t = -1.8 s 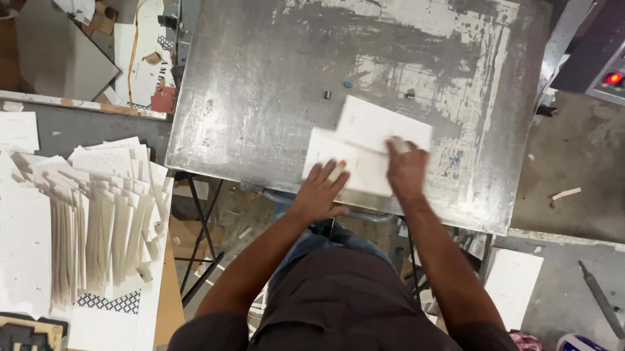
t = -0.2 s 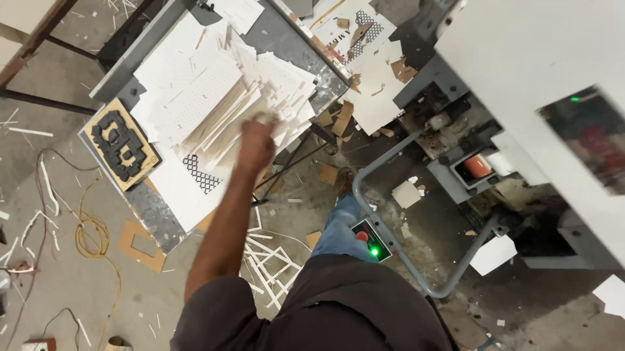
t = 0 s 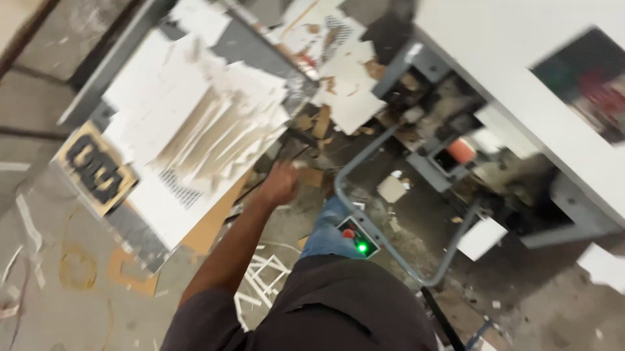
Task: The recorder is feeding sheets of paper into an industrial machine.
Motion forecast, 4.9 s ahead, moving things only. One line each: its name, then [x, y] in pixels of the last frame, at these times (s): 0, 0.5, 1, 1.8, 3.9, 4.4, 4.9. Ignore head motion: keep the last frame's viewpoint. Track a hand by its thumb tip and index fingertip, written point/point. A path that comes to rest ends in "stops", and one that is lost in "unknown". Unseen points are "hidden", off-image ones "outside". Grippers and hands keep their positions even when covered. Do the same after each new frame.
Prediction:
white paper sheet: hidden hidden outside [486, 219] hidden hidden [501, 206]
left hand: [293, 183]/[308, 170] [326, 211]/[340, 205] [420, 211]/[443, 215] [390, 240]/[410, 234] [304, 192]/[315, 182] [362, 194]/[382, 188] [469, 228]/[492, 211]

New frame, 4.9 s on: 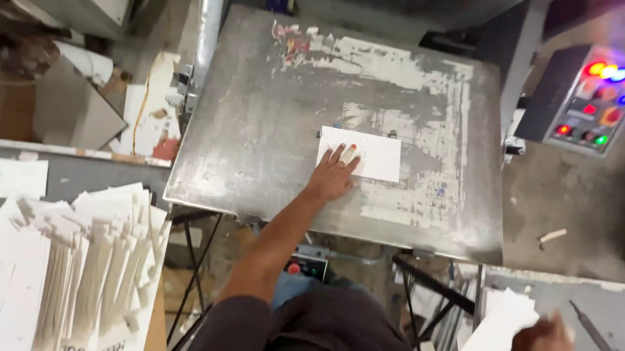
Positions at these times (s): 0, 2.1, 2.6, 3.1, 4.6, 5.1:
white paper sheet: hidden hidden hidden hidden [239, 218] [50, 286]
white paper sheet: hidden [512, 322] [508, 314] [606, 281] [364, 155] [376, 114]

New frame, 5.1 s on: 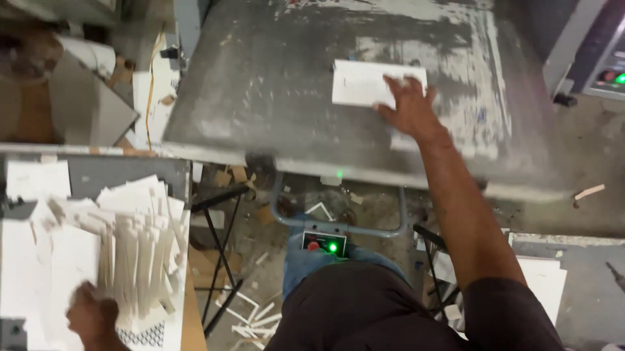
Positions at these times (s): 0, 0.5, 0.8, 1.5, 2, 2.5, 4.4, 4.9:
white paper sheet: [379, 85] hidden hidden hidden [385, 121] [342, 194] hidden hidden
white paper sheet: hidden [532, 302] [533, 291] [533, 292] [577, 175] [383, 144] hidden hidden
white paper sheet: hidden hidden hidden hidden hidden [535, 298] [535, 298] [542, 320]
left hand: [97, 304]/[88, 287] [151, 264]/[140, 246] [204, 241]/[205, 223] [271, 200]/[279, 184] [376, 163]/[376, 134] [329, 224]/[336, 202] unknown
right hand: [376, 113]/[388, 82] [476, 210]/[514, 194] [499, 293]/[526, 300] [538, 312]/[536, 315] [579, 208]/[573, 207] [384, 167]/[378, 152] [497, 284]/[539, 289] [522, 320]/[521, 321]

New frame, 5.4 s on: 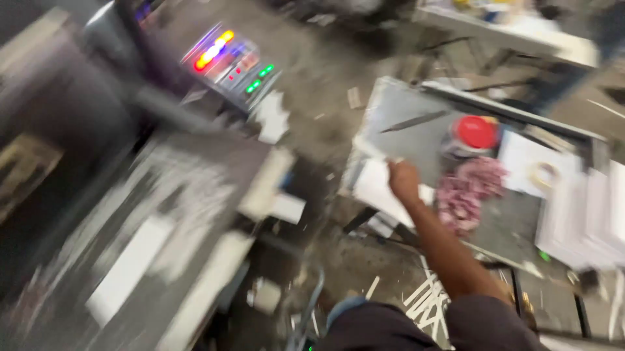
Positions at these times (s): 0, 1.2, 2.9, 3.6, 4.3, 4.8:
white paper sheet: [129, 270] outside hidden hidden hidden hidden
white paper sheet: [386, 164] [207, 264] hidden [131, 266] [223, 323] outside
white paper sheet: hidden [365, 206] [390, 159] [407, 188] [182, 285] [163, 312]
right hand: [390, 166]/[387, 162] [227, 274]/[210, 277] [403, 191]/[405, 172] [424, 189]/[427, 184] [246, 245]/[222, 249] [224, 270]/[204, 275]

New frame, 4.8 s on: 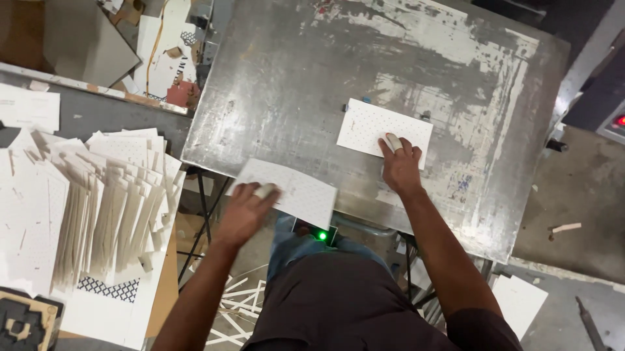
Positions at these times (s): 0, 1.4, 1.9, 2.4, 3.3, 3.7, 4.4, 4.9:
white paper sheet: [385, 134] hidden hidden [389, 72] [323, 209] [235, 204] hidden hidden
white paper sheet: [516, 306] hidden hidden [483, 329] [384, 161] [378, 146] [430, 35] hidden
left hand: [263, 206]/[277, 191] [162, 232]/[164, 215] [227, 220]/[234, 207] [299, 203]/[313, 191] [301, 233]/[316, 211] [217, 217]/[228, 202] [58, 280]/[45, 258] [168, 232]/[172, 213]

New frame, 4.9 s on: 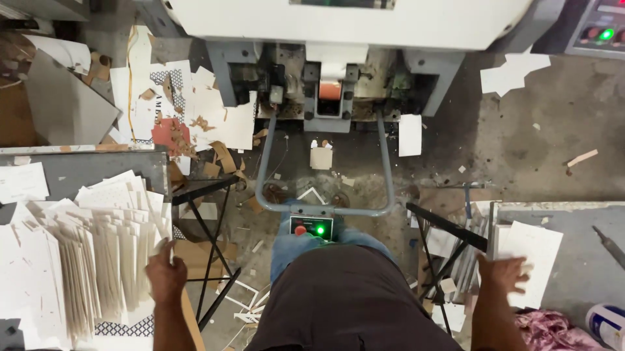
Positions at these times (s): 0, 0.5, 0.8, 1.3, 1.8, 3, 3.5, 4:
white paper sheet: hidden hidden hidden [349, 102] [319, 180] hidden hidden hidden
white paper sheet: [527, 263] [531, 260] [528, 262] [512, 113] [352, 123] outside hidden hidden
left hand: [173, 258]/[173, 239] [216, 229]/[219, 214] [245, 204]/[251, 188] [349, 147]/[344, 116] [307, 209]/[313, 188] unknown
right hand: [477, 251]/[520, 254] [521, 274]/[528, 274] [562, 267]/[556, 275] [524, 150]/[522, 144] [371, 150]/[356, 136] [419, 60]/[432, 40] [478, 253]/[528, 257] [511, 270]/[509, 276]

